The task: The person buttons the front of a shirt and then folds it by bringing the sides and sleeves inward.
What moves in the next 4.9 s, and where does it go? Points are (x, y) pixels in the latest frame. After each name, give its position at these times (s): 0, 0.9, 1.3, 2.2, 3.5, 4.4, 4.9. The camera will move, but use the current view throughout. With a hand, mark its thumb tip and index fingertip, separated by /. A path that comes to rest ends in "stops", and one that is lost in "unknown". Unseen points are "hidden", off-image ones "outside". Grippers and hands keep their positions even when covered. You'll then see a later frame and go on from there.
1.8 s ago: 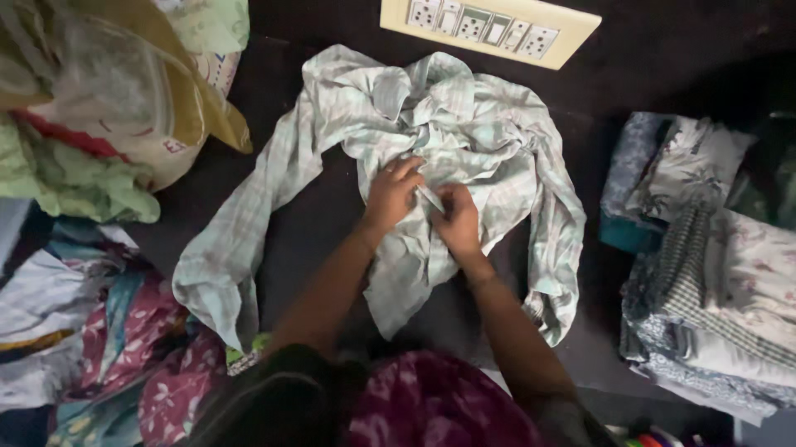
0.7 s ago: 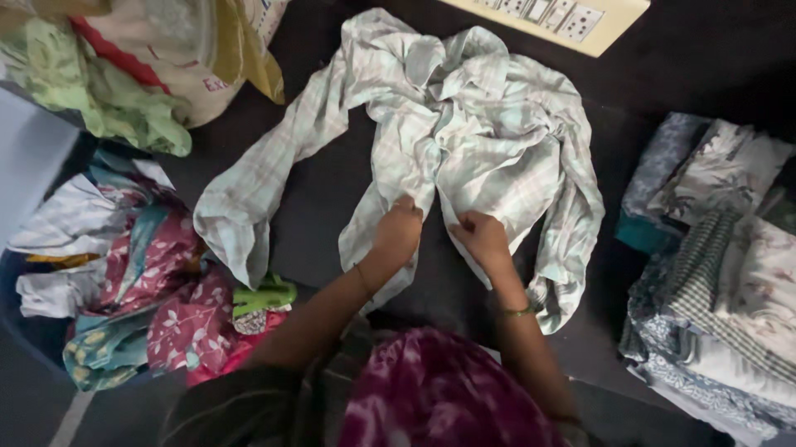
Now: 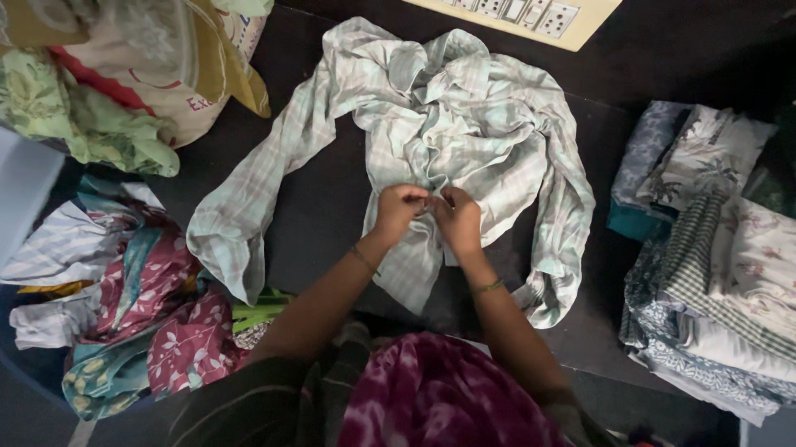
left hand: (424, 202)/(428, 195) (426, 190)/(427, 185) (426, 188)/(425, 185) (437, 193)/(438, 184) (434, 220)/(446, 208) (412, 190)/(407, 187) (434, 237)/(434, 199)
right hand: (433, 199)/(444, 195) (430, 194)/(436, 186) (430, 193)/(438, 184) (443, 193)/(446, 189) (458, 244)/(462, 216) (494, 225)/(500, 216) (466, 212)/(464, 206)

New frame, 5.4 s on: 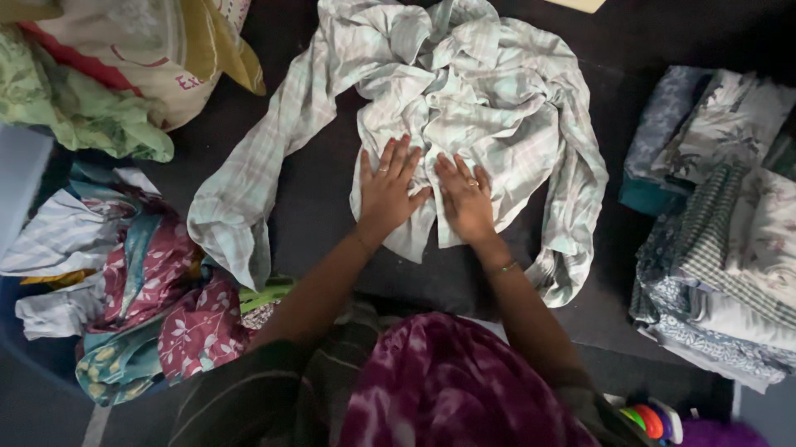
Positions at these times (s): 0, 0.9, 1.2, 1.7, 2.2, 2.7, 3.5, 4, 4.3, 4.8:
left hand: (429, 192)/(418, 150) (415, 189)/(426, 172) (417, 190)/(430, 172) (425, 192)/(429, 174) (423, 192)/(424, 187) (423, 184)/(414, 187) (429, 187)/(432, 155) (433, 184)/(432, 154) (426, 162)/(427, 150) (428, 153)/(425, 155)
right hand: (442, 189)/(435, 166) (440, 175)/(440, 166) (441, 174)/(443, 166) (439, 169)/(447, 164) (437, 186)/(442, 179) (485, 183)/(486, 168) (440, 158)/(447, 148) (442, 151)/(446, 143) (435, 163)/(437, 153) (439, 152)/(442, 145)

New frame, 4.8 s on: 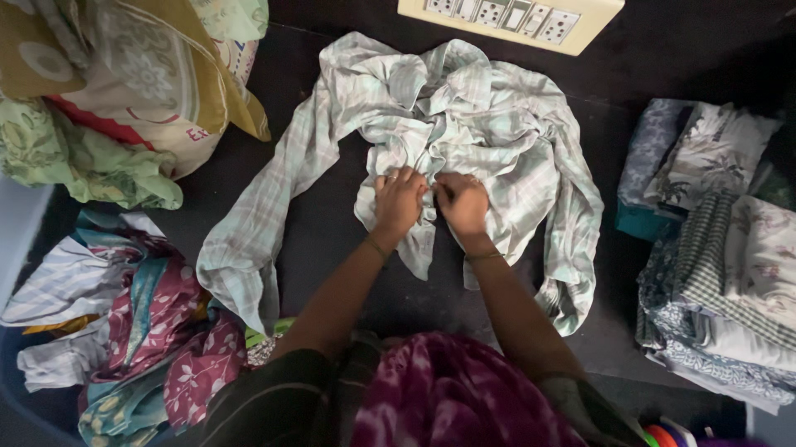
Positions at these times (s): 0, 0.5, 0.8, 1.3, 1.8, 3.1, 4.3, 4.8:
left hand: (425, 185)/(423, 187) (423, 193)/(419, 192) (424, 211)/(431, 186) (428, 217)/(418, 216) (436, 203)/(437, 186) (430, 179)/(435, 157) (427, 187)/(422, 186) (431, 189)/(429, 166)
right hand: (435, 183)/(439, 177) (448, 186)/(455, 183) (473, 230)/(475, 225) (444, 195)/(452, 189) (448, 191)/(453, 183) (439, 181)/(444, 177) (455, 195)/(461, 190) (434, 183)/(439, 176)

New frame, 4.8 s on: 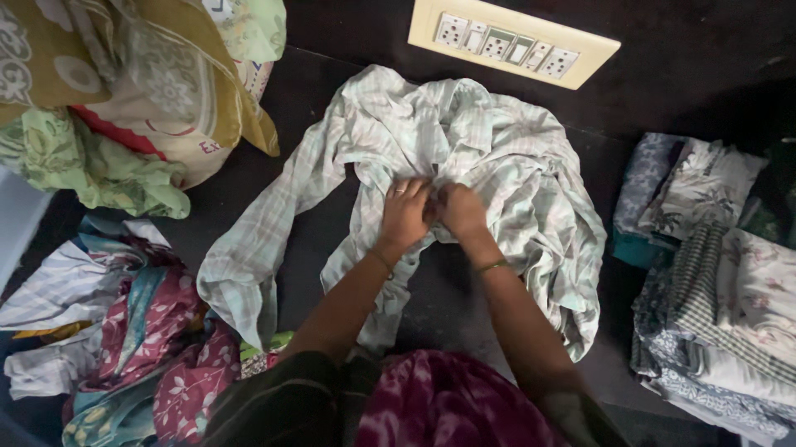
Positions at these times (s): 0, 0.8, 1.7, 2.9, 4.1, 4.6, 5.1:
left hand: (433, 210)/(433, 187) (437, 214)/(431, 196) (447, 132)/(442, 130) (418, 206)/(422, 176) (431, 194)/(434, 177) (435, 194)/(437, 190) (432, 195)/(437, 190)
right hand: (436, 204)/(442, 197) (454, 166)/(456, 161) (455, 185)/(460, 167) (471, 176)/(478, 176) (439, 191)/(450, 190) (445, 194)/(453, 193) (442, 197)/(451, 198)

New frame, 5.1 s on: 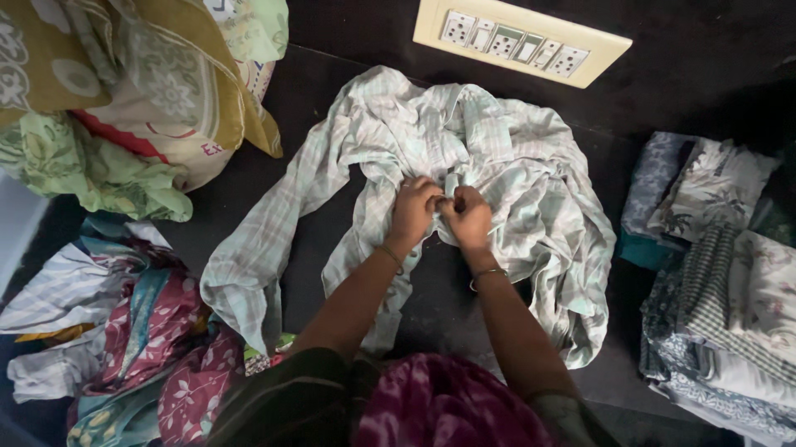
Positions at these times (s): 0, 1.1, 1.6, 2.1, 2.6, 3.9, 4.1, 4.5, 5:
left hand: (435, 197)/(441, 192) (435, 189)/(437, 183) (437, 190)/(439, 184) (438, 190)/(442, 183) (440, 193)/(443, 184) (457, 192)/(475, 179) (444, 192)/(449, 185) (445, 193)/(455, 180) (431, 192)/(433, 174)
right hand: (445, 199)/(455, 200) (476, 226)/(480, 225) (468, 201)/(469, 199) (463, 193)/(466, 190) (453, 195)/(456, 201) (450, 199)/(456, 184) (451, 195)/(455, 186) (454, 192)/(458, 188) (474, 201)/(473, 191)

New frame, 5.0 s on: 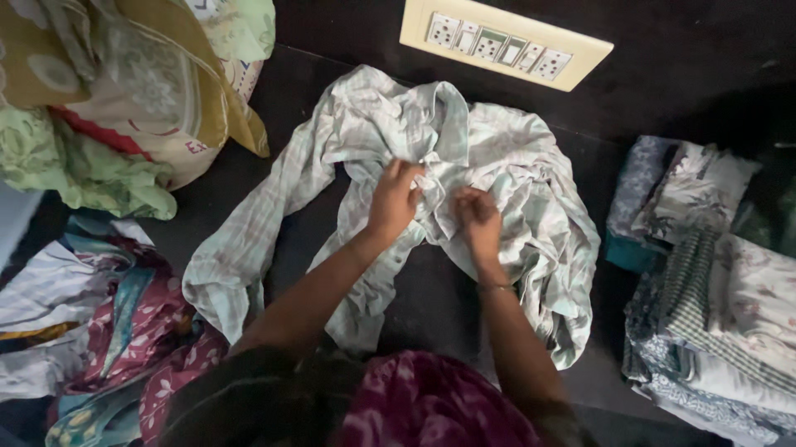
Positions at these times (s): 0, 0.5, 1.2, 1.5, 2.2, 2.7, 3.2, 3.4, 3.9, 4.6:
left hand: (420, 193)/(421, 175) (407, 222)/(409, 212) (425, 207)/(425, 200) (423, 208)/(425, 203) (432, 199)/(456, 183) (436, 208)/(434, 197) (437, 208)/(430, 201) (438, 213)/(428, 206) (438, 212)/(438, 207) (425, 227)/(428, 219)
right hand: (463, 202)/(461, 192) (442, 222)/(449, 222) (432, 212)/(439, 209) (435, 210)/(440, 203) (437, 212)/(445, 205) (445, 209)/(446, 208) (444, 213)/(447, 210) (443, 214)/(445, 213) (445, 218)/(447, 216) (445, 215)/(434, 193)

